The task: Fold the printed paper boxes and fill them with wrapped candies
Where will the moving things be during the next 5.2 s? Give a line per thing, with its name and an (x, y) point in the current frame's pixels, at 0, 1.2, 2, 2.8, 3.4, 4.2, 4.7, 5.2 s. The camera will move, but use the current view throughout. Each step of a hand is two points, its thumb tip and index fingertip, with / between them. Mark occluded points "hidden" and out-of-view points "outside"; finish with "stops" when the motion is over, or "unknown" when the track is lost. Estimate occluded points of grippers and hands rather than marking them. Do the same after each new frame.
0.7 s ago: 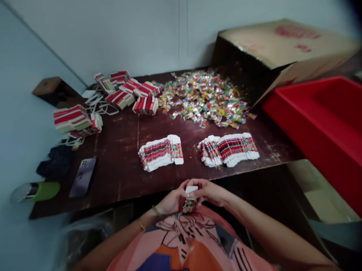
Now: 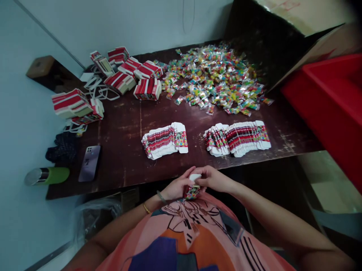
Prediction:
colorful printed paper box: (192, 188) (181, 175) (182, 162) (182, 164) (182, 167) (184, 173) (184, 172) hidden
left hand: (193, 184)/(196, 166) (179, 178)/(180, 163) (186, 168)/(184, 153) (180, 157)/(189, 159) (187, 166)/(190, 161) (185, 172)/(190, 163) (188, 170)/(192, 164) (180, 157)/(182, 158)
right hand: (194, 184)/(189, 183) (182, 175)/(180, 169) (185, 153)/(183, 152) (191, 158)/(188, 155) (188, 165)/(178, 165) (187, 163)/(184, 164) (190, 167)/(184, 161) (219, 172)/(212, 168)

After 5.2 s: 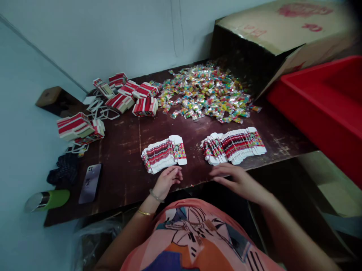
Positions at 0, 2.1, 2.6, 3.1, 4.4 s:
colorful printed paper box: (179, 151) hidden hidden hidden (182, 179)

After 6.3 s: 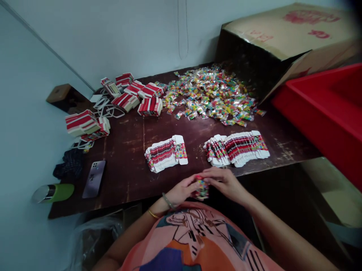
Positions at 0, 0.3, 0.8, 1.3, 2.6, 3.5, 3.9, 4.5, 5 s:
colorful printed paper box: (201, 188) (277, 200) hidden hidden hidden hidden hidden hidden hidden
colorful printed paper box: (180, 150) (180, 150) (174, 177) (188, 189) (194, 200) (176, 171) (183, 164) (184, 173) (183, 176)
clear-wrapped colorful candy: hidden hidden hidden hidden hidden (203, 122) (191, 148) hidden hidden
left hand: (197, 184)/(202, 175) (180, 170)/(182, 170) (180, 176)/(184, 171) (202, 195)/(196, 192) (195, 198)/(197, 182) (181, 177)/(180, 169) (188, 170)/(185, 160) (179, 165)/(189, 171) (184, 173)/(191, 169)
right hand: (211, 181)/(204, 177) (209, 177)/(204, 171) (184, 189)/(179, 183) (198, 190)/(199, 190) (196, 192)/(190, 191) (205, 123)/(205, 120) (195, 146)/(194, 145) (190, 161)/(188, 159) (186, 172)/(181, 170)

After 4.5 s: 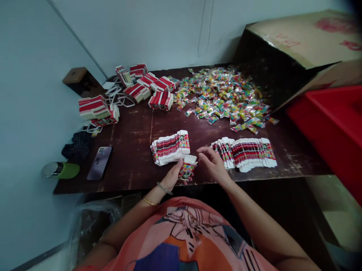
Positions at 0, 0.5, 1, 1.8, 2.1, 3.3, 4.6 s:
colorful printed paper box: (187, 169) (186, 173) (202, 189) hidden hidden hidden hidden
colorful printed paper box: (184, 142) (184, 142) (184, 142) (182, 140) (183, 141) (171, 178) (186, 172)
left hand: (185, 161)/(194, 168) (189, 168)/(196, 166) (197, 179)/(204, 179) (181, 167)/(183, 167) (179, 166)/(182, 167) (178, 173)/(180, 167) (195, 179)/(193, 179)
right hand: (197, 158)/(195, 156) (192, 168)/(187, 165) (213, 184)/(206, 180) (185, 147)/(185, 147) (185, 144)/(184, 144) (178, 177)/(173, 171) (193, 172)/(193, 174)

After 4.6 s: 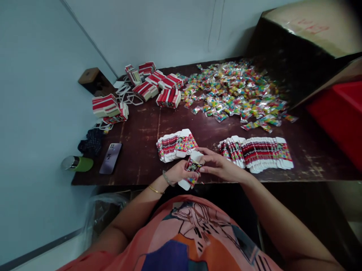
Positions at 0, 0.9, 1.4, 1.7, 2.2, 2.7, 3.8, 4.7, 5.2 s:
colorful printed paper box: (192, 169) (197, 200) (195, 201) (187, 196) (188, 177) (193, 177) (257, 198) hidden hidden
colorful printed paper box: (190, 142) (190, 142) (190, 142) (190, 142) (190, 142) (190, 142) (190, 142) (189, 174) (196, 187)
clear-wrapped colorful candy: (198, 161) (198, 161) (198, 161) (198, 162) (196, 173) hidden hidden hidden hidden
left hand: (201, 177)/(199, 176) (199, 189)/(197, 174) (196, 199)/(200, 177) (185, 197)/(192, 179) (191, 186)/(192, 175) (189, 170)/(197, 175) (192, 157)/(188, 153) (193, 185)/(196, 180) (206, 199)/(204, 197)
right hand: (200, 169)/(200, 171) (198, 188)/(198, 194) (201, 200)/(191, 194) (197, 172)/(193, 161) (202, 177)/(201, 176) (199, 174)/(197, 171) (250, 186)/(242, 182) (198, 174)/(193, 167) (204, 190)/(207, 193)

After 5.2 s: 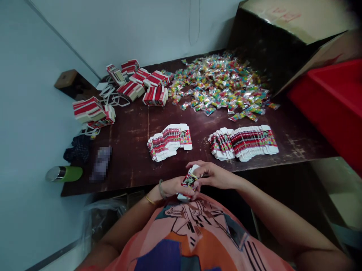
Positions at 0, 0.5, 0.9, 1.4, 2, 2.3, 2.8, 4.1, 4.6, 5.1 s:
colorful printed paper box: (189, 183) (193, 183) (193, 188) (190, 192) (189, 193) (186, 190) (171, 169) (183, 170) (181, 171) (186, 173)
left hand: (198, 193)/(197, 191) (193, 182)/(187, 172) (192, 182)/(192, 181) (191, 184)/(196, 176) (193, 191)/(193, 173) (189, 189)/(191, 173) (174, 170)/(176, 165) (181, 163)/(189, 168) (184, 169)/(189, 164) (190, 173)/(194, 166)
right hand: (195, 185)/(198, 187) (200, 175)/(197, 172) (200, 178)/(196, 174) (192, 182)/(193, 189) (193, 189)/(186, 186) (199, 166)/(194, 167) unknown

